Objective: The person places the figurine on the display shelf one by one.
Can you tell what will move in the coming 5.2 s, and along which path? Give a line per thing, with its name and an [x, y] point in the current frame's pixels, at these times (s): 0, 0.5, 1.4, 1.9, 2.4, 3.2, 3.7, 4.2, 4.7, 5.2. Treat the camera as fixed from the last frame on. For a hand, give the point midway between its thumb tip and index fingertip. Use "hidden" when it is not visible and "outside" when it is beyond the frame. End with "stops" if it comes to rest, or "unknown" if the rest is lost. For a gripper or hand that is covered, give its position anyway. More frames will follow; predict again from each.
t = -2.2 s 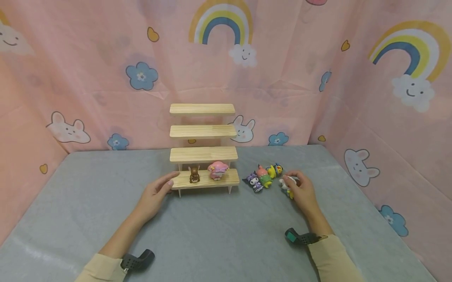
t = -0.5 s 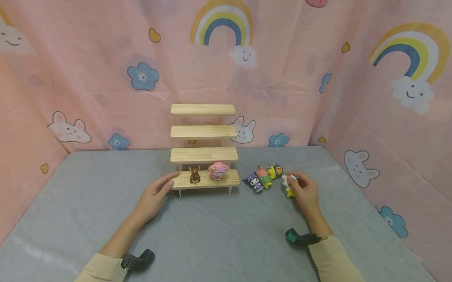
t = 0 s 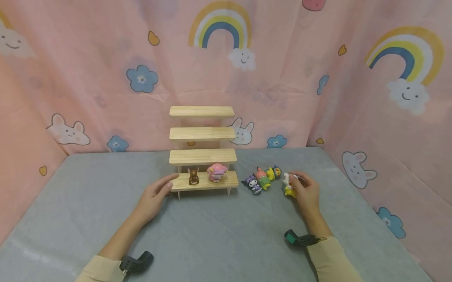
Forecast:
yellow figurine with white hat: [289, 185] [289, 181] [286, 172] [272, 161] [253, 146] [220, 136] [203, 149] stops
right hand: [295, 173] [296, 168] [293, 158] [279, 151] [261, 137] [226, 128] [206, 142] stops

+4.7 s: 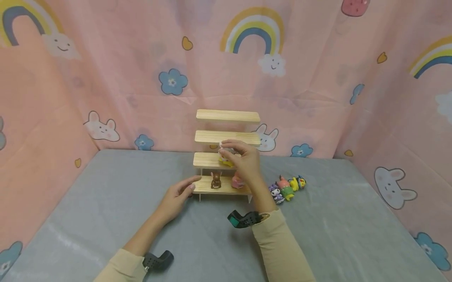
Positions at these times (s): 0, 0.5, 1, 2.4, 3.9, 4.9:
yellow figurine with white hat: [225, 155] [227, 155] [225, 154] [213, 152] stops
right hand: [227, 149] [228, 149] [228, 152] [219, 151] [284, 171] [279, 184]

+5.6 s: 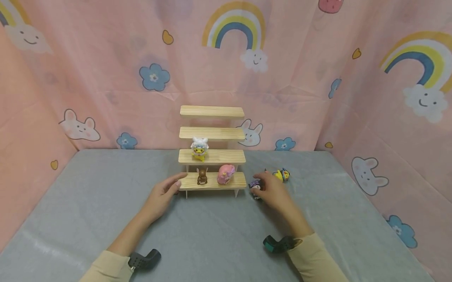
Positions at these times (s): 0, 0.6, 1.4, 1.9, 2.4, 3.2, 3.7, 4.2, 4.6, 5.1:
black and purple figurine: [255, 188] [253, 190] [254, 190] [254, 189] [254, 187] [253, 186] [253, 186] [254, 186] [254, 184] [256, 179]

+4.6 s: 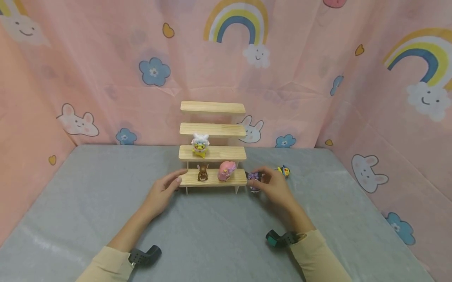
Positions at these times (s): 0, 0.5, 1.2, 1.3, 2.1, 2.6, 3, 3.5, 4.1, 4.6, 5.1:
black and purple figurine: [254, 181] [256, 176] [259, 170] [259, 170] [253, 140] [241, 139] [235, 142] [230, 147] stops
right hand: [255, 178] [259, 172] [262, 166] [263, 166] [256, 137] [244, 136] [237, 141] [234, 146] [234, 147] [235, 143] [257, 145]

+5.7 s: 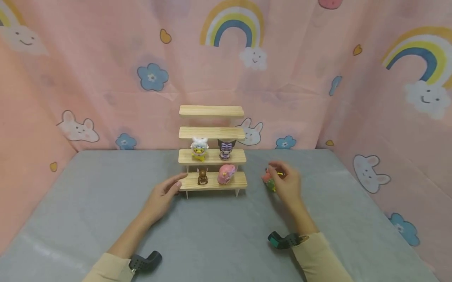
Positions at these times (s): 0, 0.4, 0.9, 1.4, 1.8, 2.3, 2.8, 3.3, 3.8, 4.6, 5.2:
pink and green figurine: [269, 181] [269, 181] [269, 182] [265, 181] [263, 183] [262, 183] [264, 178] [261, 185] stops
right hand: [275, 165] [273, 171] [267, 176] [264, 176] [262, 178] [259, 183] [263, 174] [265, 174] [260, 181] stops

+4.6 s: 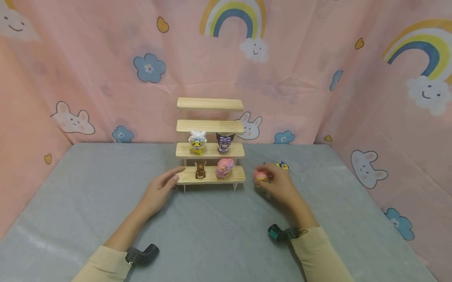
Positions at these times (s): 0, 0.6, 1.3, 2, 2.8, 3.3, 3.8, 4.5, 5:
pink and green figurine: [261, 180] [259, 180] [258, 179] [247, 168] [221, 137] [215, 122] [206, 118] [199, 116] [198, 119]
right hand: [261, 175] [261, 176] [262, 176] [252, 164] [225, 132] [222, 119] [213, 116] [206, 114] [204, 117]

